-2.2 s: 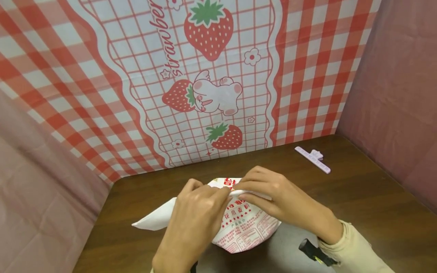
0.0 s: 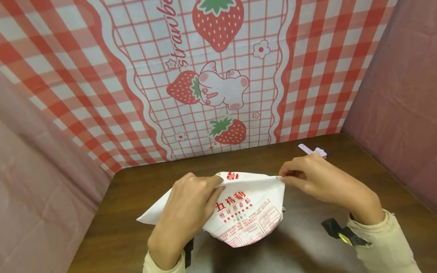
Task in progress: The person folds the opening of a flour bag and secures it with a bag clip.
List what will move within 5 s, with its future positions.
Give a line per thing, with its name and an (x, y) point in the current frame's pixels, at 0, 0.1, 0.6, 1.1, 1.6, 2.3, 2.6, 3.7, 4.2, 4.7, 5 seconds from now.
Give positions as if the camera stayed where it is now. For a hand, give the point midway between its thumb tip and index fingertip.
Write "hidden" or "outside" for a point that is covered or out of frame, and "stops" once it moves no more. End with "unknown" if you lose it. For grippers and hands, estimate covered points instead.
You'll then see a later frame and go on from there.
purple bag clip: (314, 152) (314, 152) (314, 152) (314, 152) (323, 164) (323, 162) (324, 165) (320, 154) (315, 145) (306, 147) (304, 152)
right hand: (283, 180) (285, 178) (310, 143) (317, 156) (325, 161) (328, 160) (328, 162) (320, 149) (317, 145) (308, 148) (308, 149)

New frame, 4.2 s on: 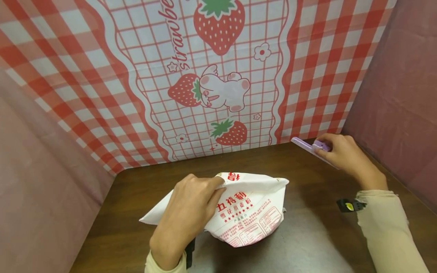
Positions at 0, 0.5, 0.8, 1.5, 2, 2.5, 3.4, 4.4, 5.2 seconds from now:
purple bag clip: (315, 150) (306, 149) (302, 150) (289, 151) (276, 161) (265, 171) (257, 173) (266, 176) (259, 183)
right hand: (317, 148) (308, 151) (309, 152) (299, 154) (290, 163) (278, 173) (266, 176) (274, 182) (274, 188)

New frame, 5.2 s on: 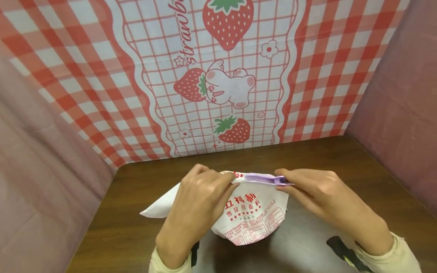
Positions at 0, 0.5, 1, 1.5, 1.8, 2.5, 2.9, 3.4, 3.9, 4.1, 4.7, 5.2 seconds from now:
white flour bag with red print: (239, 208) (238, 208) (239, 207) (238, 206) (238, 207) (240, 207) (253, 210) (237, 205) (237, 205) (237, 205) (237, 203) (234, 191)
purple bag clip: (266, 179) (265, 180) (266, 182) (266, 182) (266, 182) (267, 183) (270, 187) (270, 187) (270, 187) (270, 187) (270, 187) (266, 173)
left hand: (240, 181) (240, 181) (241, 182) (235, 185) (237, 184) (243, 184) (260, 198) (254, 254) (225, 233) (237, 227) (237, 224) (236, 210)
right hand: (284, 183) (283, 184) (276, 184) (276, 184) (277, 185) (276, 186) (289, 183) (293, 196) (285, 212) (280, 212) (276, 210) (274, 201)

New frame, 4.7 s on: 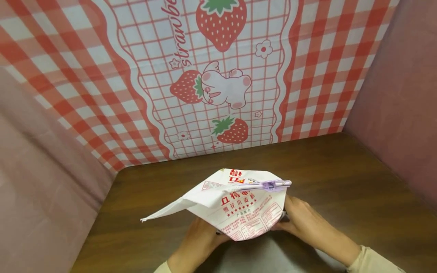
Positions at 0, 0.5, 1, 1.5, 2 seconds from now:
white flour bag with red print: (235, 203) (232, 192) (230, 178) (229, 168) (227, 158)
purple bag clip: (267, 185) (263, 173) (258, 159) (255, 148) (250, 137)
left hand: (235, 224) (234, 210) (233, 194) (231, 183) (229, 172)
right hand: (274, 209) (272, 200) (269, 190) (265, 180) (262, 171)

